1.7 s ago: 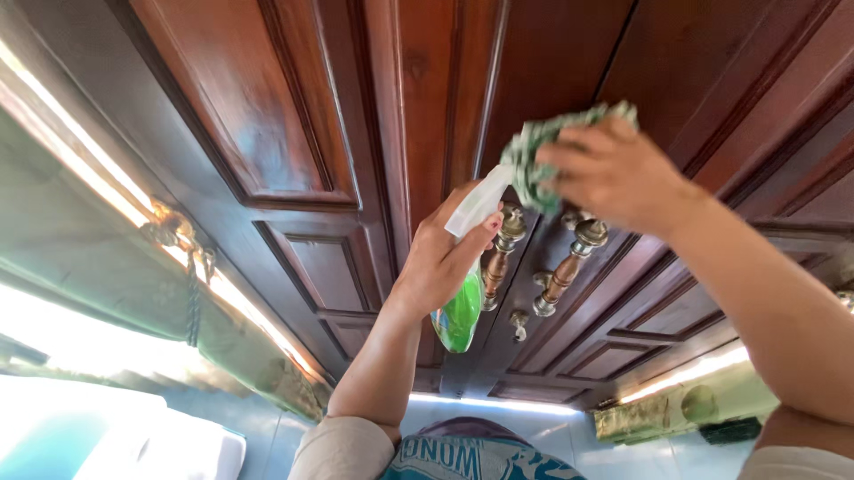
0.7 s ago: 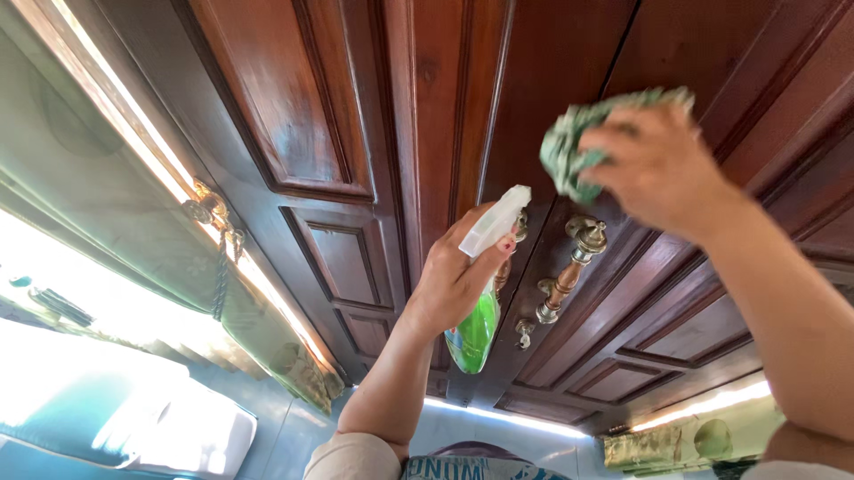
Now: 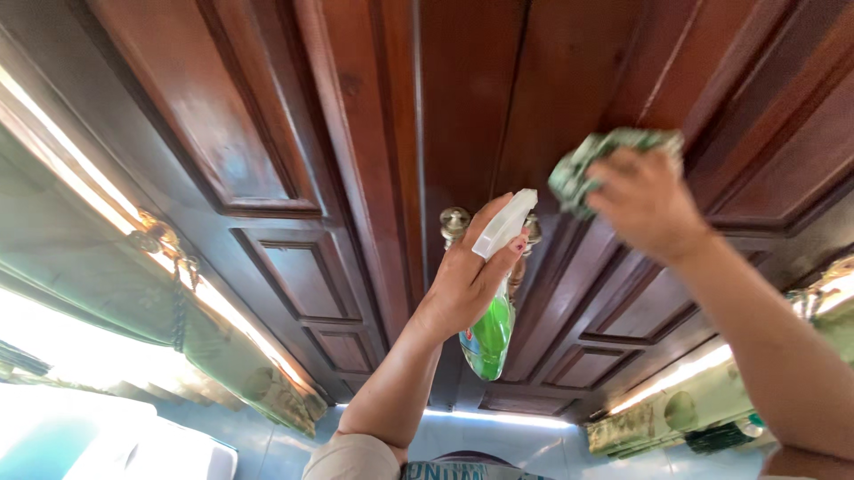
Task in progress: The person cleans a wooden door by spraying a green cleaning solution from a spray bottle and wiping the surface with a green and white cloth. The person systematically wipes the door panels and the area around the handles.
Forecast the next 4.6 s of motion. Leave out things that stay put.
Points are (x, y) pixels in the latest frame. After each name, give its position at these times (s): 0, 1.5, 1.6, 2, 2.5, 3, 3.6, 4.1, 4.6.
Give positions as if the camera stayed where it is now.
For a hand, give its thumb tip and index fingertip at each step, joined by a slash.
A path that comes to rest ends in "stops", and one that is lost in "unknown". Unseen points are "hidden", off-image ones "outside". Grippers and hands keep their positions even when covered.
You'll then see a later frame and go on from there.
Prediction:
green spray bottle with white nozzle: (496, 301) (574, 291) (573, 296) (568, 297) (569, 302) (577, 303) (624, 300) (668, 296) (715, 281)
green and white checked cloth: (604, 163) (579, 222) (583, 200) (606, 142) (622, 105) (603, 216) (659, 164) (802, 31) (730, 178)
left hand: (519, 240)/(511, 197) (573, 231)/(547, 198) (570, 239)/(548, 206) (573, 244)/(551, 209) (586, 244)/(563, 203) (598, 243)/(578, 199) (644, 237)/(624, 193) (691, 234)/(672, 199) (748, 216)/(730, 173)
right hand: (627, 207)/(597, 199) (573, 255)/(556, 248) (582, 225)/(561, 221) (589, 188)/(583, 177) (609, 150)/(601, 141) (598, 240)/(573, 246) (668, 226)/(638, 207) (761, 96)/(758, 73) (714, 204)/(701, 192)

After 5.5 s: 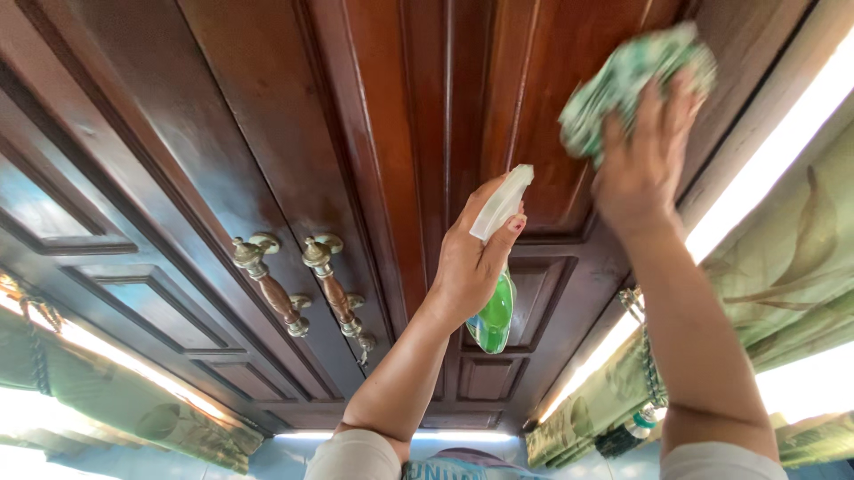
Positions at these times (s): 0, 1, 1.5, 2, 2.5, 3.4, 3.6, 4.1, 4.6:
green spray bottle with white nozzle: (498, 280) (544, 300) (540, 313) (557, 308) (551, 320) (548, 340) (552, 323) (542, 307) (528, 315)
green and white checked cloth: (632, 88) (716, 110) (580, 267) (618, 236) (645, 246) (641, 242) (718, 199) (600, 260) (709, 165)
left hand: (519, 220)/(515, 179) (572, 249)/(568, 210) (554, 272)/(555, 232) (577, 265)/(579, 225) (579, 268)/(576, 232) (585, 285)/(579, 252) (580, 273)/(576, 233) (558, 266)/(554, 222) (546, 268)/(549, 231)
right hand: (625, 131)/(610, 110) (651, 149)/(690, 117) (535, 282)/(564, 266) (575, 257)/(589, 237) (655, 264)/(657, 237) (667, 257)/(662, 226) (698, 214)/(736, 189) (542, 268)/(594, 257) (654, 171)/(680, 156)

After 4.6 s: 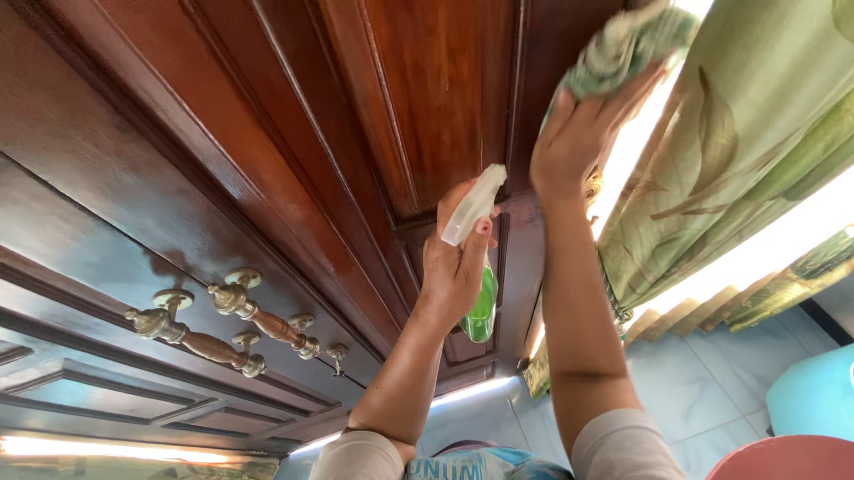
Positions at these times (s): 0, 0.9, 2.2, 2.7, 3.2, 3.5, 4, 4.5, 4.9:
green spray bottle with white nozzle: (483, 272) (473, 305) (482, 351) (444, 366) (411, 373) (402, 380) (398, 383) (384, 390) (369, 394)
green and white checked cloth: (622, 56) (542, 224) (531, 235) (437, 244) (425, 248) (427, 286) (408, 248) (413, 307) (355, 268)
left hand: (485, 219)/(479, 179) (465, 282)/(466, 248) (473, 340)/(457, 310) (433, 352)/(415, 320) (397, 360)/(381, 330) (391, 362)/(377, 336) (387, 363)/(370, 339) (373, 370)/(358, 345) (358, 376)/(345, 352)
right hand: (571, 80)/(591, 56) (510, 244)/(532, 221) (502, 267)/(520, 244) (419, 275)/(410, 259) (411, 274)/(404, 266) (420, 315)/(417, 304) (406, 284)/(397, 270) (416, 337)/(410, 331) (346, 301)/(340, 291)

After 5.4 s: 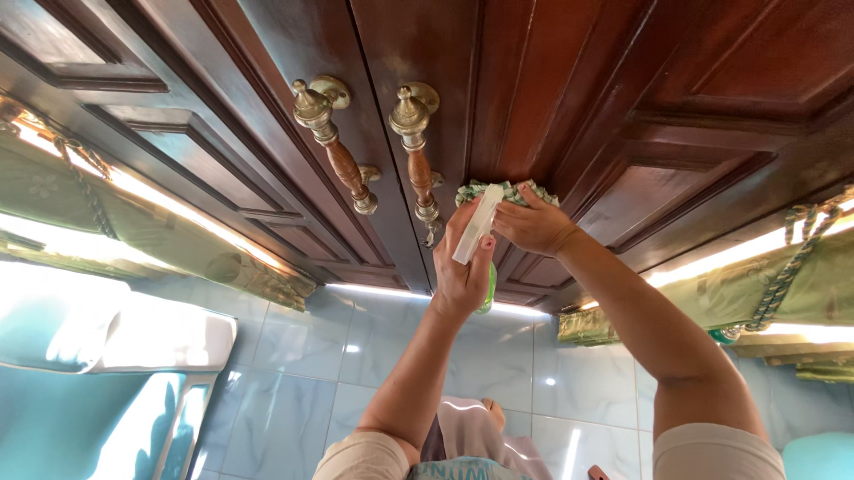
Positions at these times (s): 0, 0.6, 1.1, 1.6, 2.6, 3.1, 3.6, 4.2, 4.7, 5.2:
green spray bottle with white nozzle: (488, 261) (507, 266) (545, 263) (586, 256) (607, 247) (594, 253) (588, 262) (586, 267) (569, 267) (552, 267)
green and white checked cloth: (510, 195) (570, 149) (744, 164) (705, 157) (665, 158) (664, 160) (592, 232) (648, 178) (593, 234) (594, 205)
left hand: (487, 234)/(482, 206) (508, 238)/(499, 203) (551, 235)/(542, 198) (596, 224)/(585, 188) (614, 213)/(608, 185) (599, 226)/(587, 194) (594, 242)/(585, 213) (594, 250)/(584, 220) (574, 247)/(563, 220) (553, 244)/(543, 221)
right hand: (502, 229)/(493, 219) (548, 179)/(548, 161) (702, 182)/(707, 155) (667, 183)/(670, 153) (619, 181)/(610, 161) (629, 179)/(618, 163) (567, 257)/(555, 247) (603, 208)/(602, 188) (583, 253)/(569, 244) (574, 231)/(564, 220)

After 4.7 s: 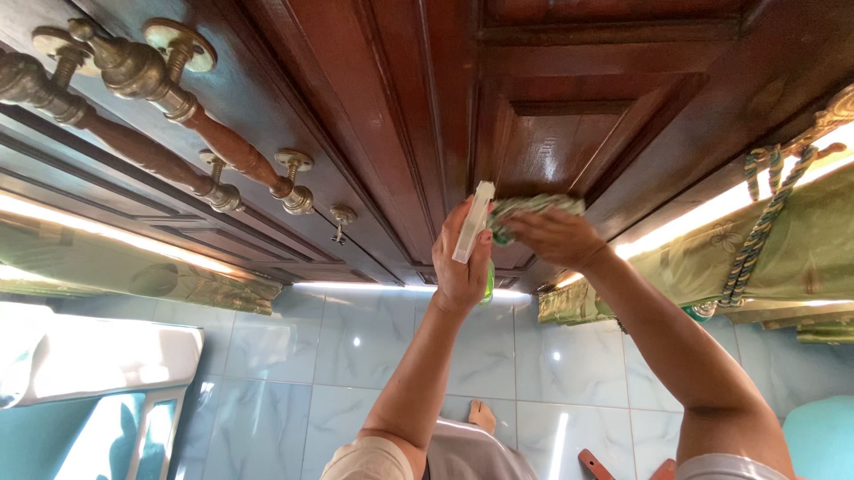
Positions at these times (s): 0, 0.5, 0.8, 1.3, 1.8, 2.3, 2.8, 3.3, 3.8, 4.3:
green spray bottle with white nozzle: (482, 251) (469, 252) (460, 255) (450, 257) (464, 258) (479, 258) (496, 255) (510, 257) (543, 252) (559, 252)
green and white checked cloth: (534, 211) (527, 179) (515, 208) (514, 192) (546, 156) (533, 218) (605, 135) (570, 193) (643, 183) (685, 147)
left hand: (486, 228)/(473, 199) (468, 226)/(456, 202) (460, 234)/(449, 210) (452, 237)/(440, 213) (465, 238)/(455, 213) (481, 241)/(471, 214) (499, 238)/(488, 209) (513, 240)/(502, 210) (553, 235)/(543, 203) (568, 238)/(562, 209)
right hand: (525, 232)/(509, 223) (510, 209)/(498, 198) (501, 233)/(483, 221) (496, 226)/(488, 208) (520, 185)/(502, 174) (535, 242)/(513, 233) (572, 168)/(579, 151) (553, 203)/(555, 199) (606, 202)/(647, 184) (620, 175)/(670, 154)

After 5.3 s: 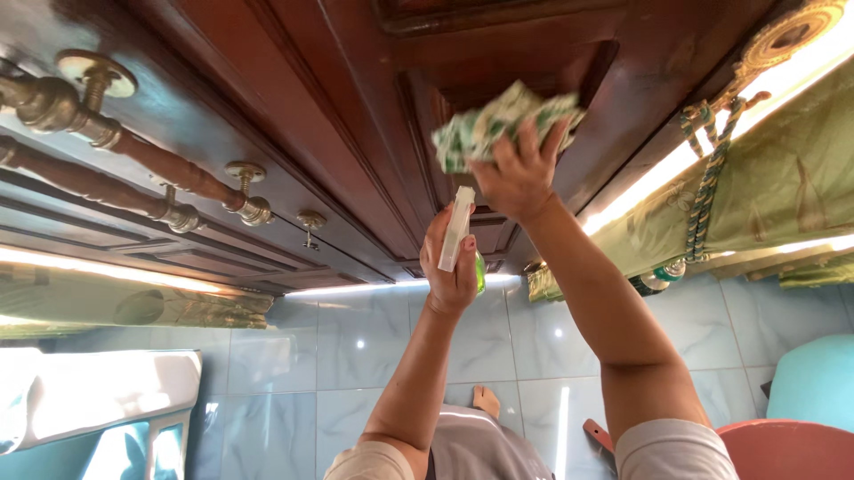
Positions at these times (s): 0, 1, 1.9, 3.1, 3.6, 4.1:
green spray bottle with white nozzle: (467, 249) (391, 271) (338, 276) (314, 273) (275, 260) (263, 232)
green and white checked cloth: (504, 125) (422, 193) (411, 215) (384, 166) (375, 156) (326, 46)
left hand: (467, 234)/(453, 206) (388, 254)/(369, 229) (341, 259)/(320, 239) (317, 256)/(296, 232) (280, 235)/(252, 207) (269, 202)/(234, 164)
right hand: (463, 164)/(470, 152) (427, 228)/(409, 215) (405, 243)/(388, 233) (384, 205)/(365, 190) (373, 196)/(349, 186) (311, 108)/(281, 82)

